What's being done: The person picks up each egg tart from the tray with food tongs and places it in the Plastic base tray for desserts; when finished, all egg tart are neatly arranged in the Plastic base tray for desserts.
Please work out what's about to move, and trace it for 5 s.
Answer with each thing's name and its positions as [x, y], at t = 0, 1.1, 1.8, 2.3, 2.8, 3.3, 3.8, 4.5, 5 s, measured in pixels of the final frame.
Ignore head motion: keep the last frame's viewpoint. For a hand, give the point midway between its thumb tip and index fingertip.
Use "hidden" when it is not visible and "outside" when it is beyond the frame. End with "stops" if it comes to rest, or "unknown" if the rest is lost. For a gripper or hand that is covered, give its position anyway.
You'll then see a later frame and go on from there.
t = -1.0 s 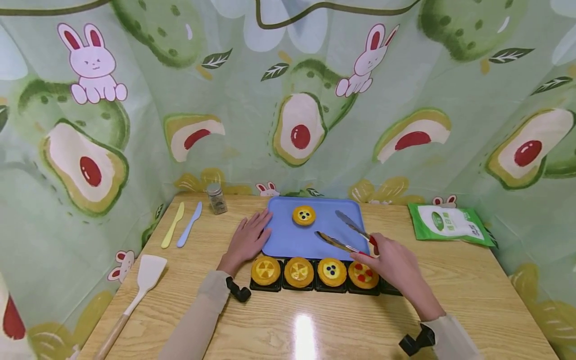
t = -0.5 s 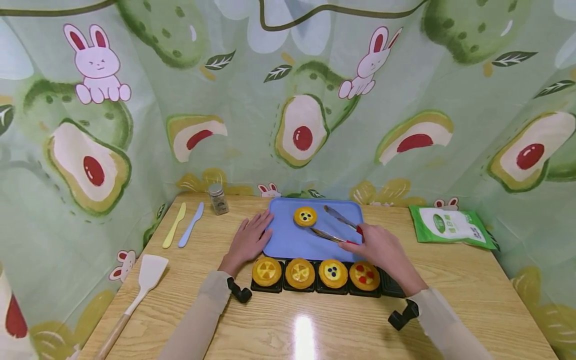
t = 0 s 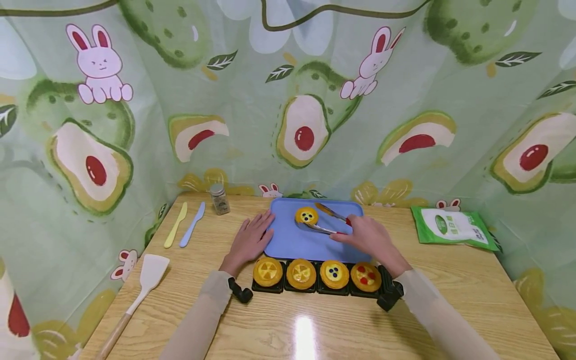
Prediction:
metal food tongs with red handles: [333, 223] [327, 223] [328, 224] [334, 222] [345, 233] [358, 249] [391, 265] [423, 288] [429, 299]
egg tart with three blueberries: [307, 216] [306, 217] [307, 216] [313, 213] [324, 224] [336, 235] [365, 247] [396, 267] [402, 279]
right hand: [342, 236] [335, 233] [335, 234] [343, 232] [357, 247] [371, 263] [399, 282] [428, 304] [434, 317]

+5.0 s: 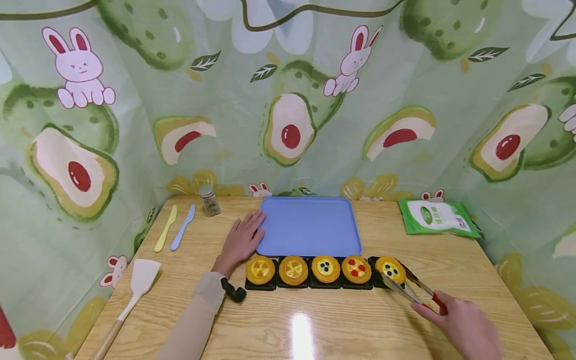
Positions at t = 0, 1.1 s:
metal food tongs with red handles: [416, 287] [423, 274]
right hand: [421, 304] [427, 290]

